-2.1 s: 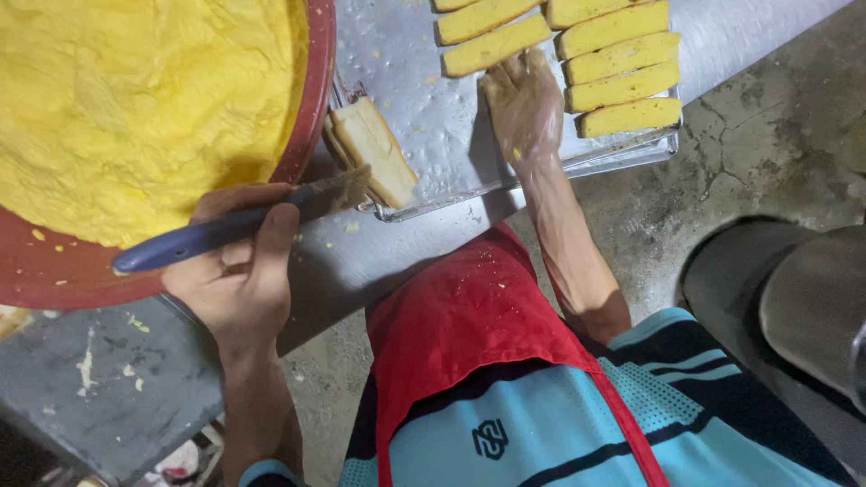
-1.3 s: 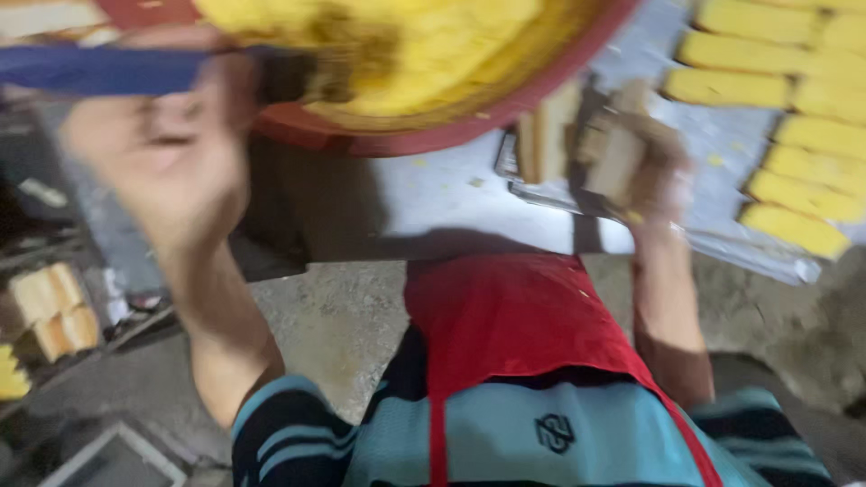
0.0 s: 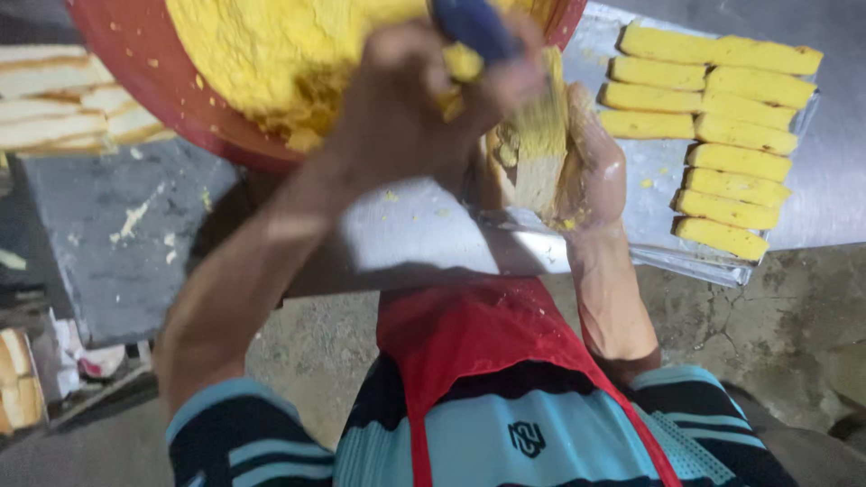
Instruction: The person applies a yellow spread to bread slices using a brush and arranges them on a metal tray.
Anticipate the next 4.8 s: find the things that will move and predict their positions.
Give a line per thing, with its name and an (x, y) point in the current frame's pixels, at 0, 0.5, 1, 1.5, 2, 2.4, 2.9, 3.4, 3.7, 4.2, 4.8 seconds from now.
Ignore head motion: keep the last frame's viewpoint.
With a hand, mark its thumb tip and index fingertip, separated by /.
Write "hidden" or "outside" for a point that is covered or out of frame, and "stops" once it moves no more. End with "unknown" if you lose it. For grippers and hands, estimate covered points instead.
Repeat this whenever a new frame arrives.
blue-handled pastry brush: (503, 65) (482, 46) (372, 90) (386, 104) (543, 62) (500, 58) (357, 119) (424, 93) (590, 229) (590, 100) (596, 79)
long bread slice: (540, 142) (522, 140) (605, 134) (607, 124) (548, 121) (525, 135) (598, 145) (621, 144) (622, 112) (641, 136) (620, 132)
left hand: (537, 172)/(546, 155) (510, 77)/(503, 57) (376, 108)/(370, 93) (396, 118)/(395, 100) (528, 122)/(535, 98) (480, 107)/(476, 83) (372, 147)/(363, 134) (434, 90)/(437, 77) (600, 195)/(618, 175) (591, 160)/(606, 136) (618, 125)/(631, 104)
right hand: (586, 97)/(542, 85) (582, 93)/(532, 95) (685, 133)/(635, 106) (691, 112)/(635, 95) (603, 76)/(551, 70) (571, 112)/(530, 93) (666, 147)/(625, 125) (698, 133)/(646, 105) (669, 86)/(615, 80) (678, 69)/(625, 91) (673, 88)/(621, 94)

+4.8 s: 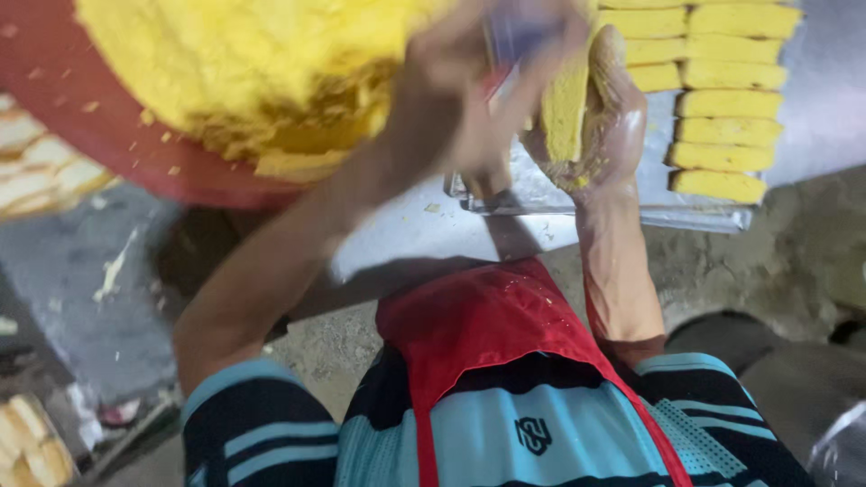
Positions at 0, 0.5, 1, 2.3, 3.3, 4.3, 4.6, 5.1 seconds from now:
blue-handled pastry brush: (528, 34) (456, 158) (443, 197) (290, 137) (514, 72) (341, 146) (518, 213) (552, 286)
long bread slice: (564, 92) (633, 133) (664, 133) stops
long bread slice: hidden (506, 152) (506, 152) (614, 138) (533, 127) (647, 134) (596, 118) (585, 120)
left hand: (559, 86)/(569, 60) (503, 166)/(503, 144) (479, 203)/(473, 179) (275, 111)/(279, 99) (501, 154)/(508, 150) (340, 129)/(331, 116) (532, 216)/(539, 196) (570, 258)/(588, 246)
right hand: (625, 29)/(570, 43) (649, 146)/(649, 135) (637, 149)/(630, 145) (662, 133)/(610, 118) (578, 89)/(525, 75) (703, 117)/(651, 89) (652, 80)/(603, 77) (644, 63)/(580, 66)

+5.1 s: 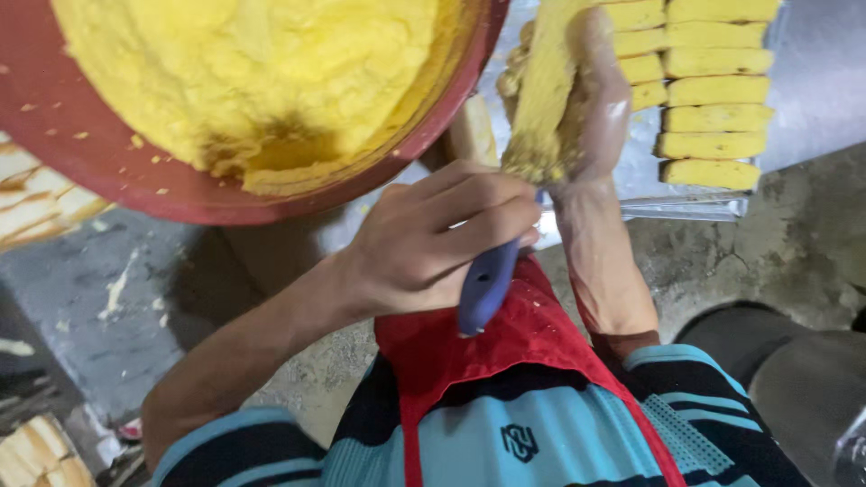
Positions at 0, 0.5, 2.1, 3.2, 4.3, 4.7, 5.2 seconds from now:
blue-handled pastry brush: (503, 243) (263, 97) hidden (305, 120) (576, 127) outside (520, 81)
long bread slice: (548, 84) (585, 134) (515, 90) (583, 113) (604, 67) (573, 123) (545, 114)
left hand: (524, 215)/(533, 195) (286, 107)/(272, 94) unknown
right hand: (603, 19)/(539, 27) (626, 118)/(577, 109) (596, 9)/(490, 23) (659, 52)/(589, 66) (650, 31)/(587, 34) (579, 97)/(560, 46) (570, 92)/(548, 65)

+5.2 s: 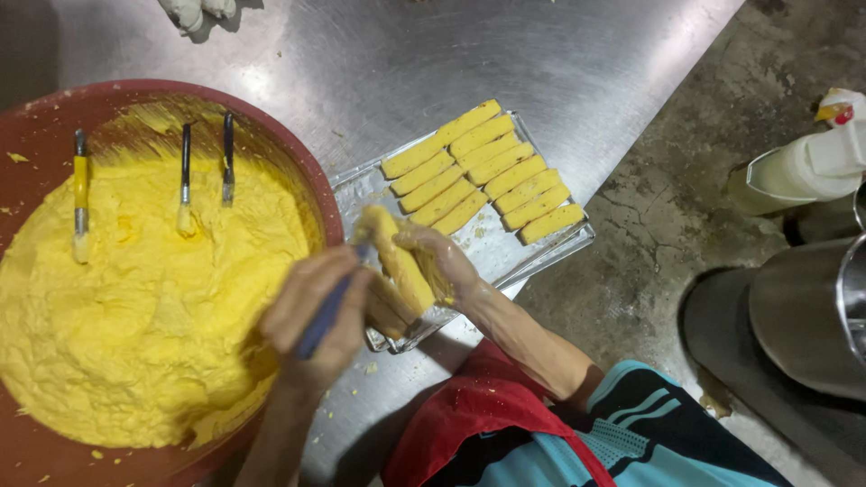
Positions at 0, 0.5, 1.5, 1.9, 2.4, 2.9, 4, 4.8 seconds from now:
blue-handled pastry brush: (336, 295) (395, 337) (344, 382) (313, 425) (249, 471) (185, 456) (399, 325) hidden
long bread slice: (459, 215) (459, 215) (459, 215) (459, 215) (483, 226) (493, 222) (399, 234) (446, 250)
long bread slice: (398, 261) (449, 234) (468, 245) (481, 236) (486, 224) (495, 220) (391, 242) (434, 258)
left hand: (359, 285)/(355, 273) (427, 326)/(425, 324) (364, 371)/(352, 359) (332, 408)/(318, 403) (267, 455)/(252, 451) (218, 425)/(207, 418) (402, 316)/(396, 301) unknown
right hand: (405, 236)/(386, 224) (457, 223)/(439, 222) (495, 241)/(484, 239) (504, 264)/(503, 259) (481, 224)/(509, 206) (506, 216)/(513, 201) (440, 226)/(413, 217) (470, 227)/(434, 228)

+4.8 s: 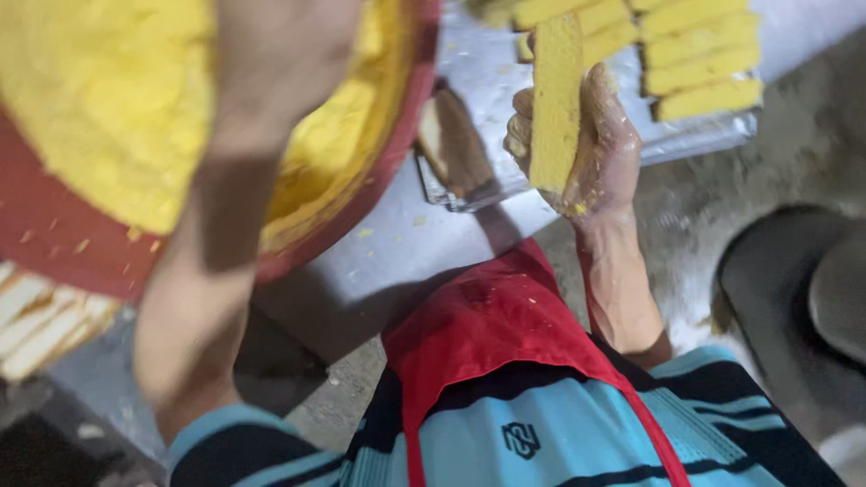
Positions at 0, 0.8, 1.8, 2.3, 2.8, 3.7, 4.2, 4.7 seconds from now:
blue-handled pastry brush: hidden (299, 118) (184, 185) (320, 120) (246, 134) (319, 40) (401, 160) (209, 156)
long bread slice: (555, 103) (575, 100) (565, 63) stops
long bread slice: (555, 103) (587, 98) (523, 110) stops
long bread slice: (463, 139) (463, 139) (448, 182) (517, 101) (384, 139) (384, 144) (410, 95) (496, 94)
right hand: (594, 82)/(538, 68) (575, 111)/(596, 92) (470, 167)/(461, 129) (576, 94)/(559, 60) (465, 70)/(425, 54) (461, 69)/(415, 63) (484, 55)/(446, 19) (589, 47)/(531, 66)

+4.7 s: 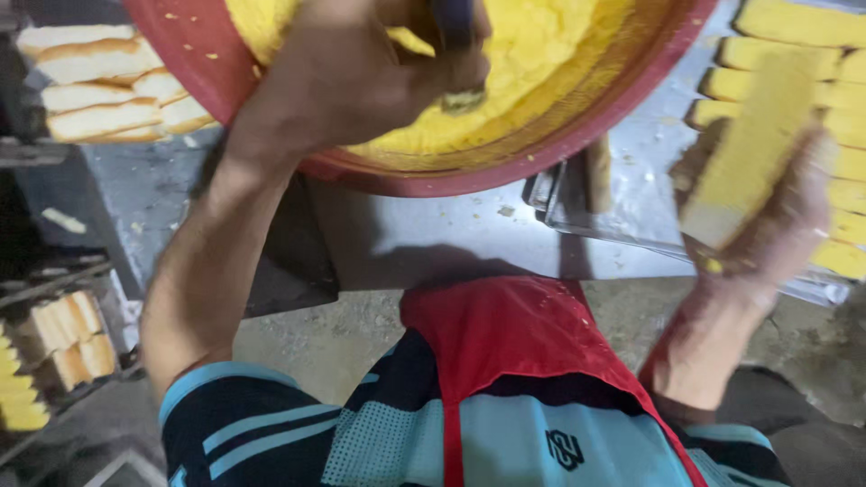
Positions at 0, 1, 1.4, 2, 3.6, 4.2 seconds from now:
blue-handled pastry brush: (457, 34) (628, 268) (615, 144) hidden (508, 62) (467, 82)
long bread slice: (751, 146) (804, 119) (753, 114) (713, 176) (746, 160) (747, 160)
left hand: (462, 73)/(458, 54) (618, 239)/(688, 237) (632, 164)/(658, 127) unknown
right hand: (823, 152)/(743, 135) (835, 52)/(740, 36) (745, 83)/(697, 48) (795, 158)/(731, 137) (829, 164)/(761, 113) (835, 144)/(756, 103)

